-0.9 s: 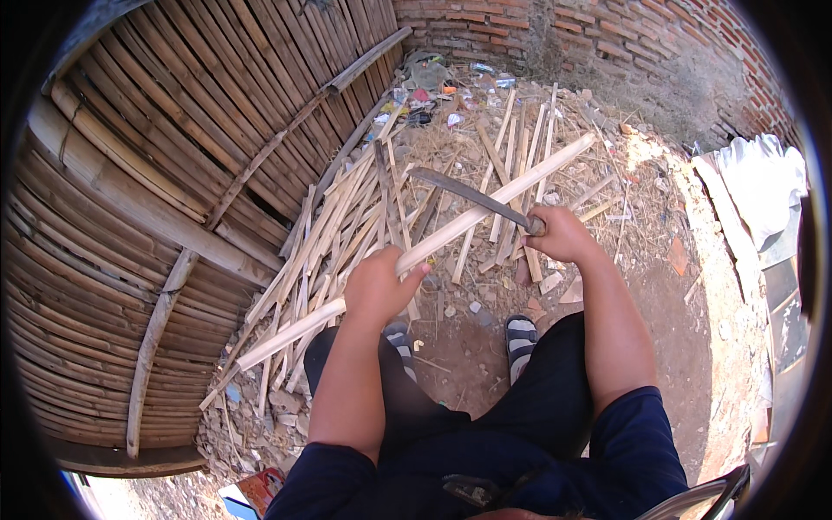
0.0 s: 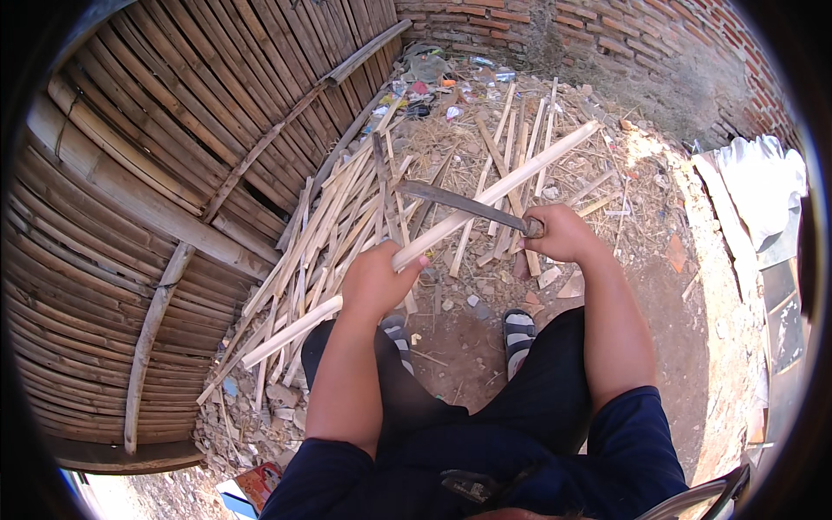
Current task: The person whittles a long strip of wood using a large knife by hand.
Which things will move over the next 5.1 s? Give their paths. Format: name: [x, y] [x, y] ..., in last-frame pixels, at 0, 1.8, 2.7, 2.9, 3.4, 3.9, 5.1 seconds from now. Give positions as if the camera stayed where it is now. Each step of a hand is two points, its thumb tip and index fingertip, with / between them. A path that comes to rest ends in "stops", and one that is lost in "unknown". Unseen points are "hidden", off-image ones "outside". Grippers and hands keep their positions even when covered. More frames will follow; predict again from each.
long pale wooden strip: [428, 240] [424, 233] [423, 242] [423, 243] [419, 245] [417, 247] [415, 254]
large machete knife: [473, 207] [479, 192] [466, 206] [466, 204] [462, 205] [462, 207] [452, 216]
right hand: [523, 246]/[527, 225] [523, 238]/[529, 218] [514, 246]/[518, 224] [514, 246]/[516, 221] [511, 248]/[512, 223] stops

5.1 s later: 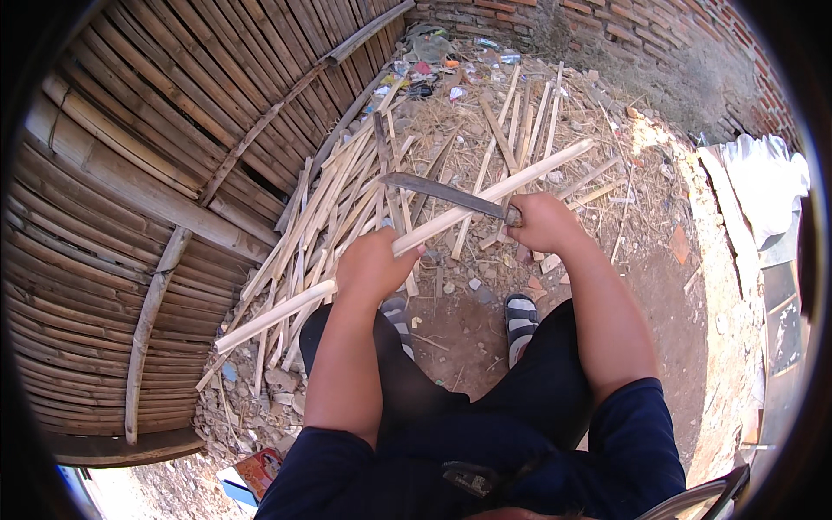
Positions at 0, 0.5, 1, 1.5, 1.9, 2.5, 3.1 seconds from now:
long pale wooden strip: [417, 237] [409, 213] [418, 192] [429, 203] [434, 203] [433, 202] [424, 210]
large machete knife: [456, 198] [470, 174] [483, 152] [453, 193] [460, 188] [463, 184] [475, 178]
left hand: [421, 251]/[394, 254] [402, 236]/[377, 242] [398, 229]/[376, 234] [409, 235]/[386, 235] [413, 233]/[391, 232] stops
right hand: [510, 234]/[518, 217] [526, 216]/[532, 201] [537, 204]/[543, 189] [516, 226]/[520, 212] [518, 225]/[522, 204] [520, 225]/[526, 210] [524, 221]/[533, 204]

